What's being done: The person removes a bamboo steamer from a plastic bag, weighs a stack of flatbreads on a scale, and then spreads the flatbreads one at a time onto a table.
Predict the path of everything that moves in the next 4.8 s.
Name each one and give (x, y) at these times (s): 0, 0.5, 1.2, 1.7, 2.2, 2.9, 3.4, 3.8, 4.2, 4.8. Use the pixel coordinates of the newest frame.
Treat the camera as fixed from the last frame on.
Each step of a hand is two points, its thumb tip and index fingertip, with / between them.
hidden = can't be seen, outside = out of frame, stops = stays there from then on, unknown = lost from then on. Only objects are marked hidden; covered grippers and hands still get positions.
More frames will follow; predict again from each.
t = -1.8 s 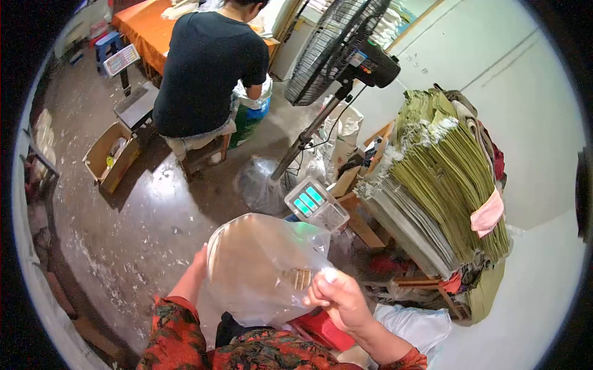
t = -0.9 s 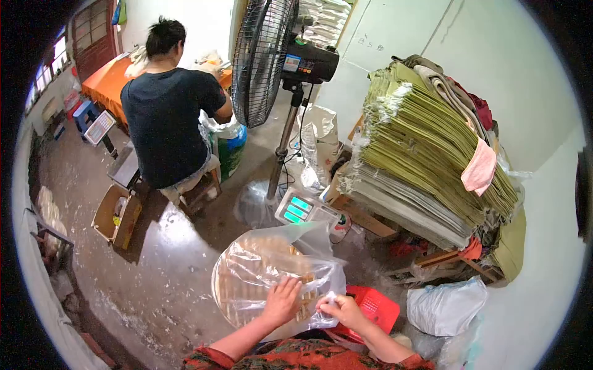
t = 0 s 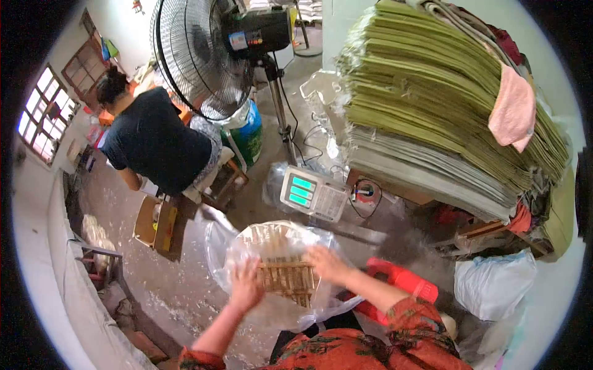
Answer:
clear plastic bag: (276, 276) (276, 281) (270, 278) (273, 272) (275, 261) (282, 257) (290, 271) (290, 279) (291, 290) (291, 307)
round slatted bamboo steamer rack: (278, 273) (278, 273) (278, 273) (278, 273) (278, 273) (278, 273) (278, 273) (273, 273) (272, 280) (210, 255)
left hand: (262, 288)/(263, 272) (232, 241)/(231, 233) (240, 310)/(241, 304) (236, 325)/(242, 315) (224, 278)/(223, 273) (228, 258)/(229, 260) (229, 266)/(230, 265) (230, 293)/(227, 288) (238, 302)/(229, 292) (218, 352)/(212, 350)
right hand: (316, 268)/(306, 258) (306, 227)/(302, 233) (299, 313)/(301, 305) (324, 324)/(320, 319) (337, 295)/(333, 293) (336, 279)/(335, 280) (349, 276)/(345, 277) (330, 272)/(332, 269) (324, 276)/(327, 273) (354, 277)/(355, 252)

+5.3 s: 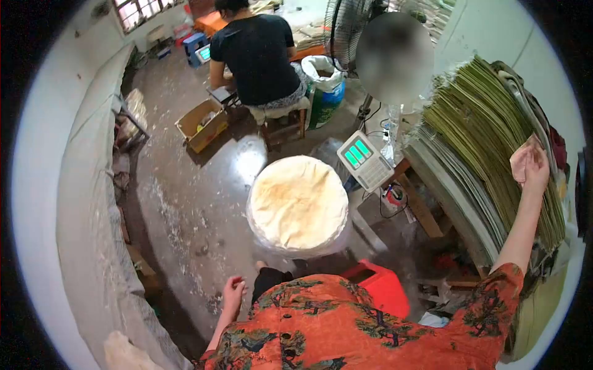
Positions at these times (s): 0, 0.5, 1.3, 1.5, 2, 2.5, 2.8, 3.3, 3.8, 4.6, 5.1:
left hand: (242, 284)/(241, 280) (241, 316)/(241, 312) outside outside outside outside outside outside outside outside outside
right hand: (541, 152)/(539, 148) (271, 234)/(278, 216) (252, 228)/(252, 216) (265, 239)/(263, 223) outside outside unknown

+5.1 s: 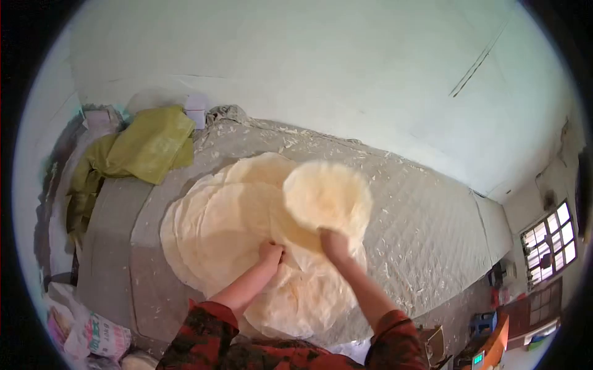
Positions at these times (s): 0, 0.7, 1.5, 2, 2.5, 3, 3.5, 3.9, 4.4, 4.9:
stack of thin round flatbreads: (327, 199) (347, 185) (256, 226) (271, 179) (252, 237) (286, 175) (289, 282) (295, 268) (278, 257) (280, 251)
left hand: (282, 245)/(277, 245) (229, 254)/(216, 247) (223, 260)/(226, 259) (212, 264)/(203, 262) (212, 268)/(218, 265) (214, 263)/(233, 263) (234, 278)/(250, 275) (251, 288)/(252, 273) (245, 274)/(250, 271) (247, 295)/(257, 285)
right hand: (325, 234)/(320, 230) (359, 175)/(361, 175) (243, 273)/(246, 268) (279, 213)/(273, 206) (237, 283)/(239, 273) (347, 184)/(343, 175) (336, 294)/(334, 288) (352, 275)/(353, 265) (290, 313)/(291, 295) (290, 290)/(286, 279)

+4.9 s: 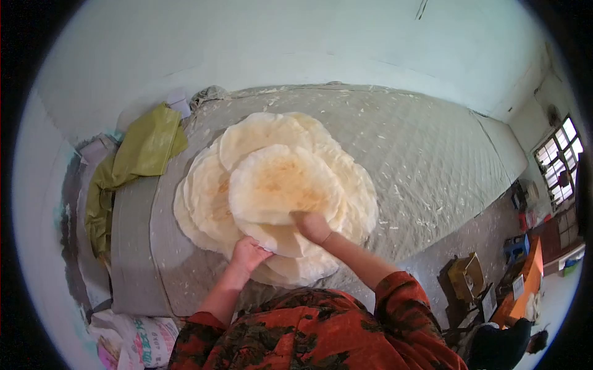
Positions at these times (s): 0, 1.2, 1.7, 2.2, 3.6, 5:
stack of thin round flatbreads: (283, 191) (276, 195) (276, 195) (286, 201) (276, 209) (250, 201)
left hand: (259, 237)/(267, 227) (268, 239)/(260, 224) (261, 237)/(260, 224) (261, 245)/(262, 233) (237, 231)/(234, 219) (233, 225)/(234, 219)
right hand: (299, 223)/(293, 213) (305, 224)/(298, 217) (296, 240)/(292, 232) (342, 214)/(327, 215) (321, 219)/(325, 212) (240, 228)/(244, 238)

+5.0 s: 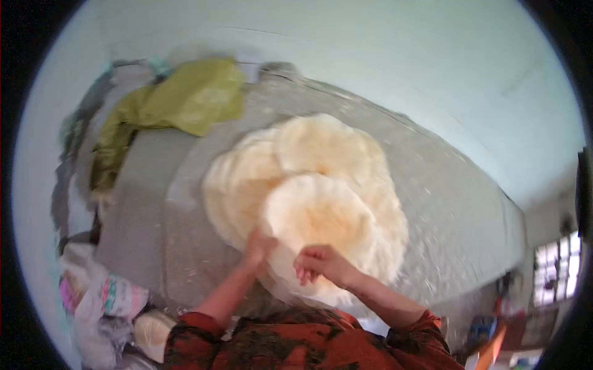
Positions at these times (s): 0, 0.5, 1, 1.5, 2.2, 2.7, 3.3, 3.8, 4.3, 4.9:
stack of thin round flatbreads: (318, 231) (347, 249) (370, 282) outside outside outside outside outside hidden hidden
stack of thin round flatbreads: hidden hidden hidden hidden hidden hidden hidden (336, 248) (336, 248) (383, 212)
left hand: (277, 239)/(278, 230) (294, 233)/(288, 215) (289, 248)/(290, 222) outside outside outside outside outside (310, 301)/(314, 298) (306, 267)/(311, 263)
right hand: (299, 259)/(298, 268) (376, 278)/(357, 270) (385, 278)/(383, 271) outside outside outside outside outside (342, 329)/(353, 319) (389, 271)/(383, 261)

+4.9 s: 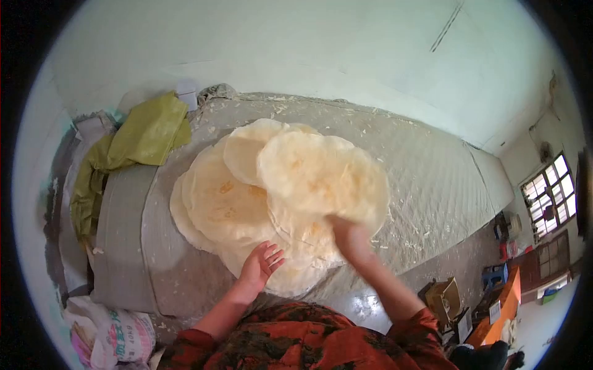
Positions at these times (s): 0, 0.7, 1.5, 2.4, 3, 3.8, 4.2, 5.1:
stack of thin round flatbreads: (322, 180) (301, 208) (292, 149) (286, 220) (325, 111) (261, 159) (279, 115) (317, 185)
left hand: (265, 247)/(270, 244) (263, 240)/(274, 236) (258, 244)/(262, 238) (246, 237)/(263, 237) (234, 182)/(236, 182) (242, 156)/(241, 154) (248, 170)/(246, 171) (282, 219)/(282, 218)
right hand: (338, 227)/(329, 219) (334, 201)/(329, 201) (313, 202)/(301, 192) (308, 270)/(300, 248) (350, 98)/(350, 98) (279, 152)/(281, 154) (286, 133)/(279, 129) (319, 213)/(313, 209)

